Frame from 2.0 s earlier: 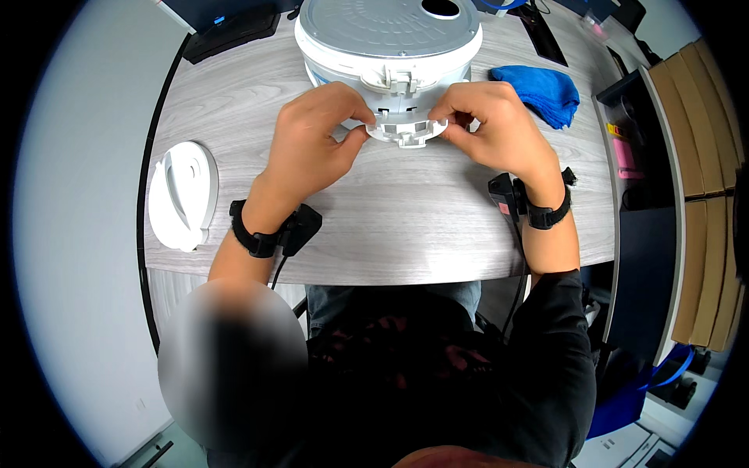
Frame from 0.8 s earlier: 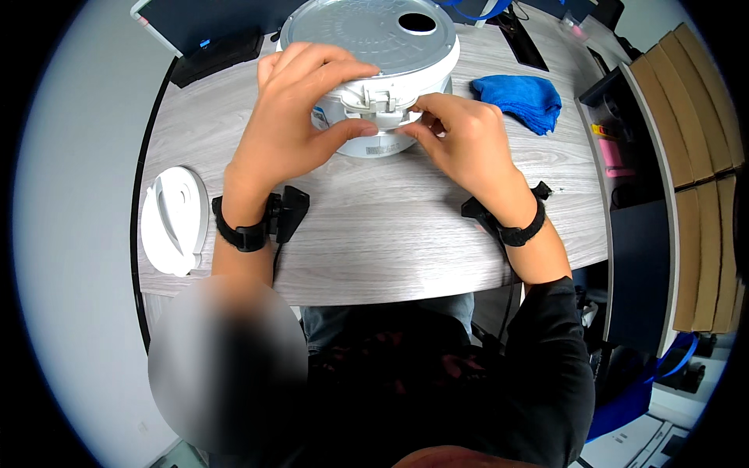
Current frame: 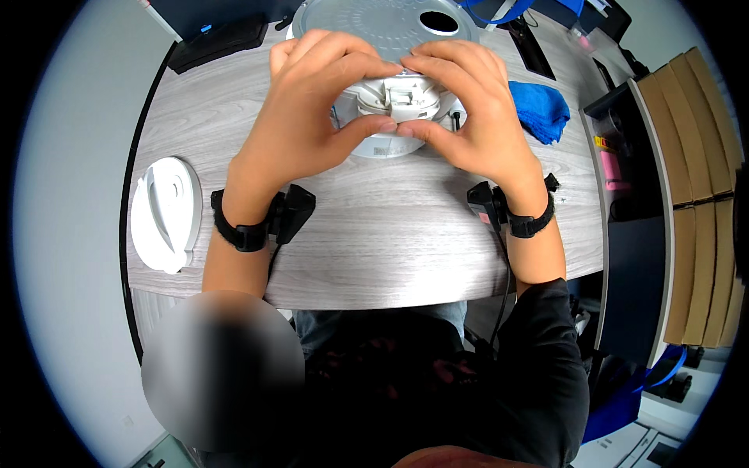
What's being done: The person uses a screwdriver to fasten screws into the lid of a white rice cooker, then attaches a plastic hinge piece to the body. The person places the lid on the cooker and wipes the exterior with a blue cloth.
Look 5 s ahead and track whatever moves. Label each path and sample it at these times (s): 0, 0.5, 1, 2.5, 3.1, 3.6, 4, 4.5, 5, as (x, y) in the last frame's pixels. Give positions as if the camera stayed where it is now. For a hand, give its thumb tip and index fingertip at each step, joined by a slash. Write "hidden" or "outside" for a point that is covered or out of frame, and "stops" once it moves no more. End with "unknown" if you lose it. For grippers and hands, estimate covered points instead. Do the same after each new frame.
white plastic hinge piece: (398, 118) (397, 123) (391, 128) hidden (395, 135) stops
white rice cooker lid: (165, 214) (165, 214) (165, 214) (165, 214) (171, 211) (163, 202) (137, 124) outside outside
left hand: (378, 125)/(397, 75) (378, 115)/(397, 75) (348, 115)/(380, 66) (214, 204)/(197, 155) (179, 264)/(143, 227) (174, 257)/(145, 224) (150, 251)/(88, 193) (359, 49)/outside (340, 77)/outside
right hand: (402, 131)/(408, 68) (401, 121)/(406, 69) (418, 125)/(401, 67) (336, 216)/(289, 180) (221, 217)/(195, 165) (213, 213)/(181, 164) (233, 198)/(200, 27) (548, 47)/outside (506, 54)/outside

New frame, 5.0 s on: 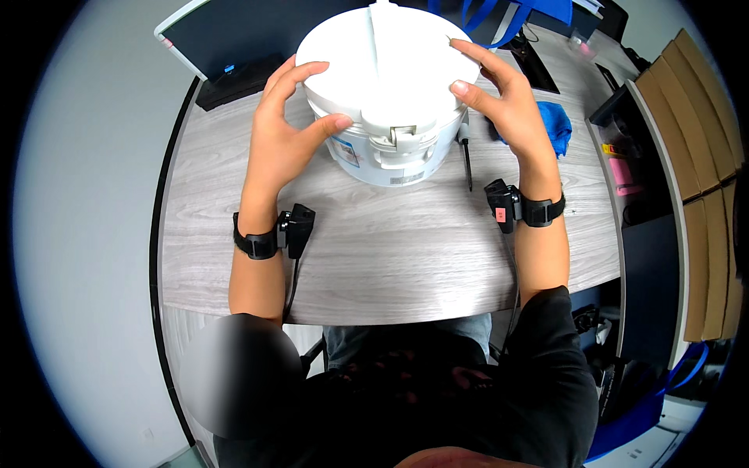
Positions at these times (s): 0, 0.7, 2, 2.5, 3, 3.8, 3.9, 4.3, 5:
white rice cooker lid: (387, 67) (381, 71) (379, 83) (386, 78) (384, 78) (381, 81) (383, 82) (377, 81) (377, 84)
left hand: (350, 122)/(327, 67) (350, 124)/(325, 69) (340, 125)/(326, 87) (358, 75)/(347, 45) (360, 80)/(349, 54) (398, 162)/(387, 116) (400, 161)/(388, 116) (403, 161)/(389, 113) (397, 153)/(397, 111)
right hand: (444, 92)/(453, 48) (442, 89)/(449, 46) (436, 98)/(441, 60) (429, 85)/(442, 44) (430, 87)/(444, 49) (425, 83)/(450, 45) (427, 83)/(449, 45) (426, 78)/(440, 42) (412, 138)/(432, 50)

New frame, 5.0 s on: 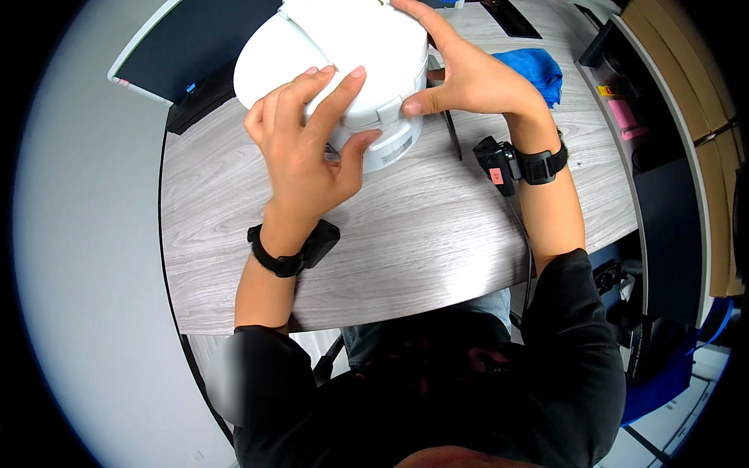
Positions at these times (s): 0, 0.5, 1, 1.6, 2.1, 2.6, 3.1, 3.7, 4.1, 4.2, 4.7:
white plastic hinge piece: (392, 135) (394, 126) (395, 123) (410, 106) stops
white rice cooker lid: (334, 49) (327, 52) (322, 59) (325, 54) (327, 66) stops
white rice cooker body: (365, 123) (362, 123) (357, 120) (360, 109) (349, 119) stops
gray-handled screwdriver: (447, 116) (447, 116) (447, 116) (436, 101) (468, 108) (587, 188) (592, 205) (537, 134) (512, 124) (508, 125) (497, 127)
small screw: hidden hidden hidden (574, 163) (574, 163) (574, 163) (538, 160) (478, 157) (429, 157) (428, 156) (422, 160)
left hand: (374, 130)/(365, 77) (373, 130)/(369, 74) (373, 128)/(365, 82) (403, 119)/(384, 71) (431, 122)/(430, 77) (553, 165)/(553, 155) (559, 156)/(560, 151) (420, 160)/(427, 152) (416, 163)/(417, 153) stops
right hand: (390, 108)/outside (405, 100)/(392, 9) (410, 71)/(396, 1) (425, 91)/(430, 53) (462, 86)/(472, 46) (613, 170)/(633, 159) (630, 192)/(636, 182) (583, 108)/(586, 94) (557, 96)/(557, 85) (553, 97)/(553, 87) (542, 97)/(548, 90)

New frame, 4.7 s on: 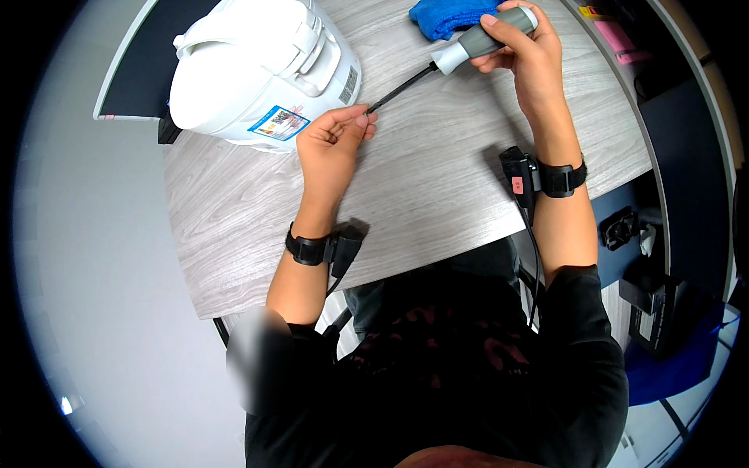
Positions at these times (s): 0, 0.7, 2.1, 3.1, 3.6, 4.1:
white rice cooker lid: (238, 61) (238, 61) (244, 39) (238, 47) (244, 50) (244, 50)
white rice cooker body: (284, 94) (284, 94) (306, 84) (298, 83) stops
gray-handled screwdriver: (442, 61) (431, 66) (457, 16) stops
small screw: (365, 113) (352, 116) (340, 28) stops
left hand: (363, 117)/(366, 106) (352, 117)/(355, 107) (296, 73)/(273, 40) (335, 51)/(307, 21) (326, 59)/(310, 19) (325, 56)/(314, 20)
right hand: (488, 17)/(498, 9) (478, 27)/(484, 7) (519, 7)/(520, 5) (549, 7)/outside (579, 22)/outside (555, 15)/outside

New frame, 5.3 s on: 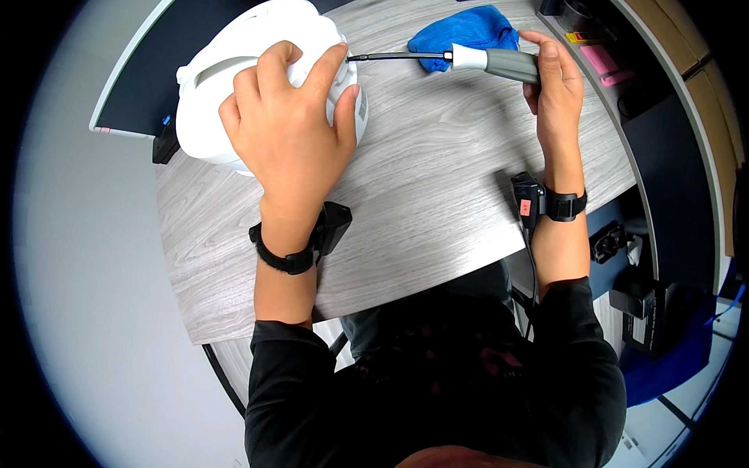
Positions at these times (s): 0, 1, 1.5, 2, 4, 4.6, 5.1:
right hand: (533, 50)/(522, 33) (540, 52)/(539, 19) (536, 49)/(542, 16) (536, 48)/(541, 14) (533, 55)/(532, 24) (531, 55)/(524, 48) (518, 60)/(516, 46)

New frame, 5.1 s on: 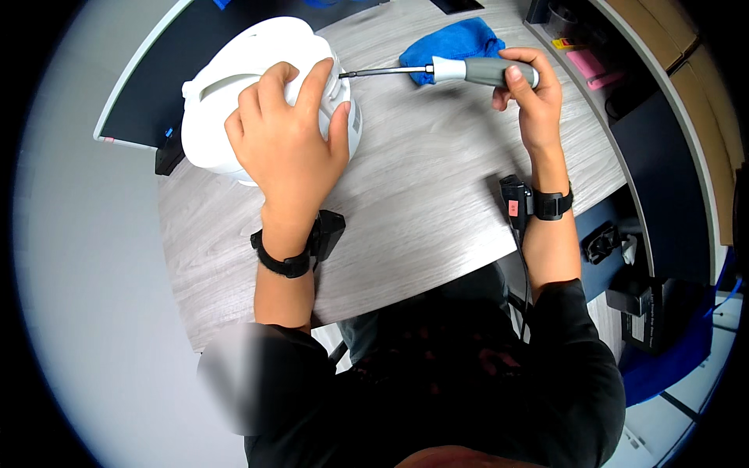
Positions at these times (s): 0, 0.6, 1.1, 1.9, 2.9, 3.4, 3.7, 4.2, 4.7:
white plastic hinge piece: hidden (340, 104) (328, 145) (317, 167) (294, 159) stops
white rice cooker body: (307, 123) (307, 123) (310, 149) (313, 156) (290, 145) stops
gray-handled screwdriver: (440, 69) (436, 91) (458, 54) (377, 98) (369, 99) stops
blue cloth: (452, 47) (452, 47) (452, 47) (452, 47) (458, 53) (458, 46) (446, 101) (407, 140) (391, 119)
left hand: (340, 105)/(331, 67) (326, 107)/(285, 83) (289, 135)/(267, 136) (304, 152)/(251, 140) (401, 173)/(395, 172) (416, 163)/(406, 153) (457, 155)/(396, 78) (459, 191)/(354, 94) (384, 204)/(356, 139)
right hand: (501, 69)/(498, 55) (485, 108)/(483, 81) (495, 96)/(479, 94) (392, 103)/(403, 114) (436, 77)/(413, 52) (439, 53)/(423, 30) (443, 81)/(455, 34) (382, 176)/(401, 59) (387, 114)/(371, 25)

